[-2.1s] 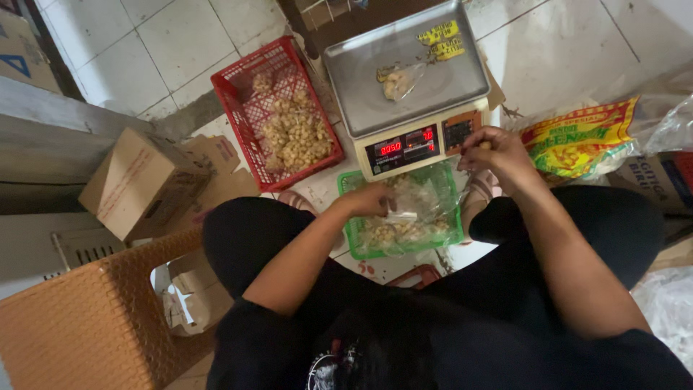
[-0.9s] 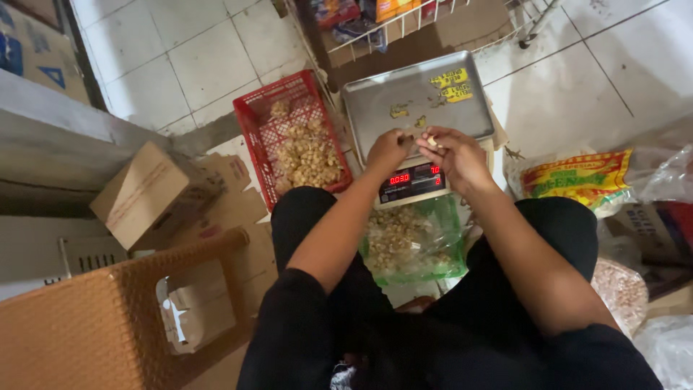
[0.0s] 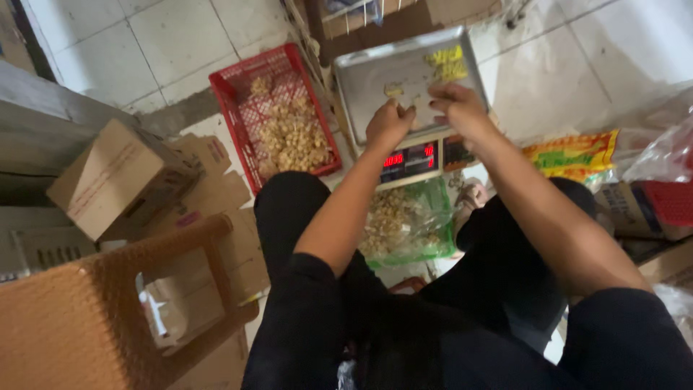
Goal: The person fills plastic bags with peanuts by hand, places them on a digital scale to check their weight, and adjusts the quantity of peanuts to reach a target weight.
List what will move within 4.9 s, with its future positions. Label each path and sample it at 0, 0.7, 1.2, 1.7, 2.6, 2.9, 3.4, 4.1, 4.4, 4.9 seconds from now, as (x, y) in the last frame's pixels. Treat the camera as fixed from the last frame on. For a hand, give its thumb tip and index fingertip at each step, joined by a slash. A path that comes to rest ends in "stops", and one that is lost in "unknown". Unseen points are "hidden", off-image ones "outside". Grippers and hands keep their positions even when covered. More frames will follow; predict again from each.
small clear bag of peanuts: (417, 112) (406, 121) stops
clear plastic bag with some peanuts: hidden hidden (404, 235) (414, 217) (408, 191) (409, 207) (410, 211) hidden hidden hidden
small handful of peanuts: hidden hidden hidden hidden hidden hidden hidden (445, 181) (448, 145) (439, 111)
left hand: (413, 112)/(400, 116) (408, 182)/(392, 175) (391, 213)/(378, 209) (411, 211)/(410, 212) (387, 179)/(388, 182) (405, 209)/(398, 175) (393, 219)/(393, 217) (406, 224)/(400, 216) (402, 144)/(394, 142) (411, 127)/(401, 129)
right hand: (437, 108)/(432, 96) (438, 170)/(437, 160) (402, 264)/(397, 242) (444, 189)/(437, 185) (433, 192)/(429, 179) (419, 199)/(417, 195) (419, 205)/(419, 202) (447, 170)/(440, 168) (457, 150)/(446, 133) (438, 124)/(430, 111)

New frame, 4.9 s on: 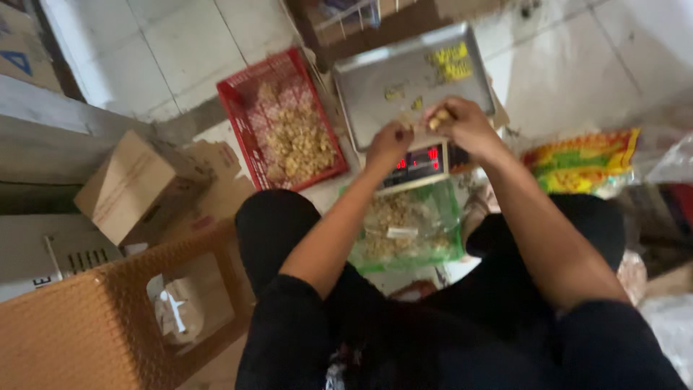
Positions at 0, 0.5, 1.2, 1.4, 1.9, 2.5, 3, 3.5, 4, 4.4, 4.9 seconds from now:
small clear bag of peanuts: (413, 127) (411, 117) (406, 117) (404, 117) (405, 118) (406, 119) (403, 121) (402, 120) (399, 185) (395, 187) (402, 172)
small handful of peanuts: (439, 118) (424, 101) (430, 108) (410, 112) hidden hidden hidden hidden hidden hidden hidden
left hand: (413, 133)/(403, 134) (404, 116)/(400, 127) (410, 124)/(398, 137) (406, 123)/(399, 136) (406, 125)/(399, 137) (404, 128)/(398, 138) (409, 132)/(397, 142) (416, 126)/(396, 103) (413, 167)/(414, 171) (395, 202)/(393, 199) (406, 181)/(406, 170)
right hand: (438, 131)/(429, 118) (426, 106)/(413, 98) (427, 118)/(421, 111) (416, 118)/(405, 106) (426, 123)/(420, 118) (423, 117)/(414, 104) (442, 127)/(434, 98) (409, 121)/(405, 120) (437, 120)/(429, 110) (406, 197)/(406, 189) (424, 157)/(420, 163)

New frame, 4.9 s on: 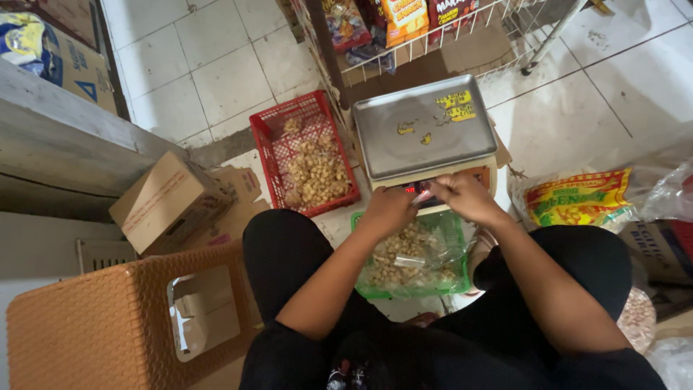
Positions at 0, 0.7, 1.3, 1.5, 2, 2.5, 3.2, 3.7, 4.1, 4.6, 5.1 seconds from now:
small clear bag of peanuts: (412, 203) (412, 186) (435, 237) (436, 225) (409, 193) (429, 196) (419, 209) (420, 215) (419, 209) (414, 205) (412, 221)
left hand: (415, 210)/(416, 200) (404, 188)/(402, 179) (414, 217)/(419, 209) (416, 208)/(420, 202) (409, 188)/(407, 184) (439, 211)/(431, 197) (423, 191)/(427, 193) (425, 195)/(431, 197) (434, 206)/(432, 203) (415, 197)/(414, 196) (412, 221)/(410, 214)
right hand: (432, 187)/(429, 194) (420, 196)/(418, 199) (430, 217)/(418, 216) (431, 217)/(420, 210) (442, 180)/(437, 177) (459, 160)/(454, 165) (426, 188)/(420, 178) (460, 157)/(455, 147) (436, 176)/(434, 176) (443, 177)/(430, 161) (431, 220)/(431, 221)

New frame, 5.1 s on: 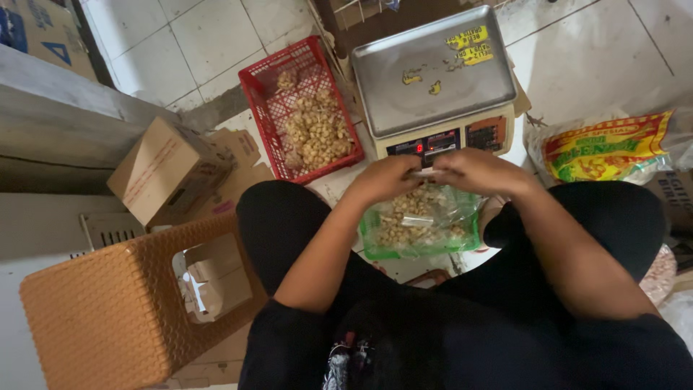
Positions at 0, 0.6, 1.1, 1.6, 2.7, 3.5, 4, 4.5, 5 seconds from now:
small clear bag of peanuts: (418, 182) (420, 170) (420, 156) (410, 178) (404, 153) (416, 168) (413, 152) (416, 151) (422, 156)
left hand: (418, 182)/(415, 174) (411, 177)/(418, 168) (423, 149)/(421, 159) (415, 161)/(410, 170) (401, 136)/(396, 132) (412, 154)/(412, 146) (413, 140)/(411, 139) (415, 139)/(411, 137) (419, 159)/(416, 148)
right hand: (438, 180)/(438, 181) (419, 178)/(417, 155) (455, 117)/(454, 117) (429, 165)/(424, 158) (428, 140)/(428, 136) (425, 153)/(422, 150) (425, 148)/(425, 143) (424, 151)/(425, 145) (430, 149)/(432, 146)

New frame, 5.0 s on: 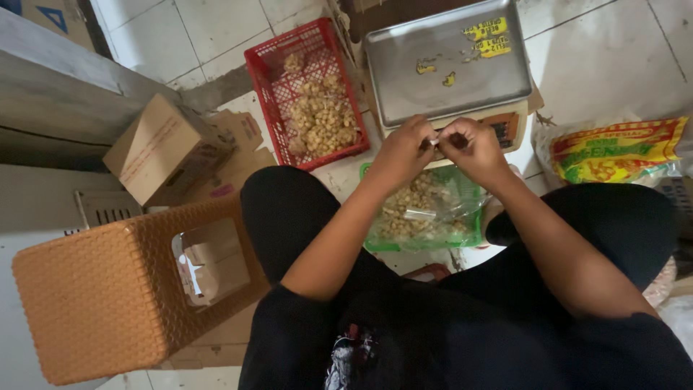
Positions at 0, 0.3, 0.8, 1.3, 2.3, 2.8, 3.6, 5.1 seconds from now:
small clear bag of peanuts: (434, 149) (433, 151) (432, 148) (440, 145) (443, 145) (447, 144) (445, 155) (437, 169)
left hand: (432, 152)/(429, 140) (434, 140)/(431, 136) (431, 139)/(429, 139) (433, 143)/(434, 134) (440, 139)/(436, 130) (437, 134)/(442, 128) (436, 142)/(436, 134) (447, 154)/(440, 156)
right hand: (443, 142)/(446, 139) (440, 143)/(446, 140) (446, 146)/(441, 136) (445, 139)/(447, 128) (448, 134)/(454, 129) (457, 131)/(459, 130) (452, 144)/(446, 138) (459, 128)/(461, 131)

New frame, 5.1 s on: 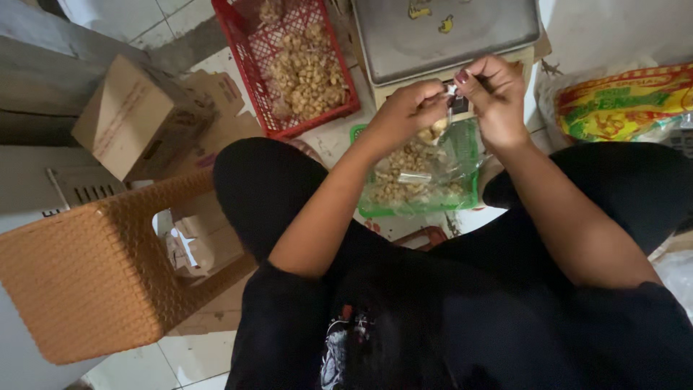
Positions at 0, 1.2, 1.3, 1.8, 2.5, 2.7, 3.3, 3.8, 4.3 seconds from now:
small partly filled bag of peanuts: hidden hidden hidden hidden (420, 157) (419, 149) (449, 79) (449, 31) (449, 31)
nearly empty clear plastic bag: hidden hidden hidden (380, 147) (380, 145) (384, 143) (405, 132) (428, 138) (403, 134)
left hand: (447, 107)/(438, 110) (407, 158)/(407, 145) (406, 170)/(408, 150) (375, 148)/(374, 142) (378, 142)/(373, 136) (384, 140)/(382, 138) (405, 128)/(396, 122) (429, 136)/(425, 136) (400, 114)/(406, 111)
right hand: (461, 76)/(463, 80) (426, 170)/(427, 168) (419, 159)/(419, 158) (409, 212)/(399, 198) (431, 148)/(432, 147) (435, 140)/(430, 138) (469, 62)/(468, 59) (438, 157)/(431, 117) (416, 148)/(413, 141)

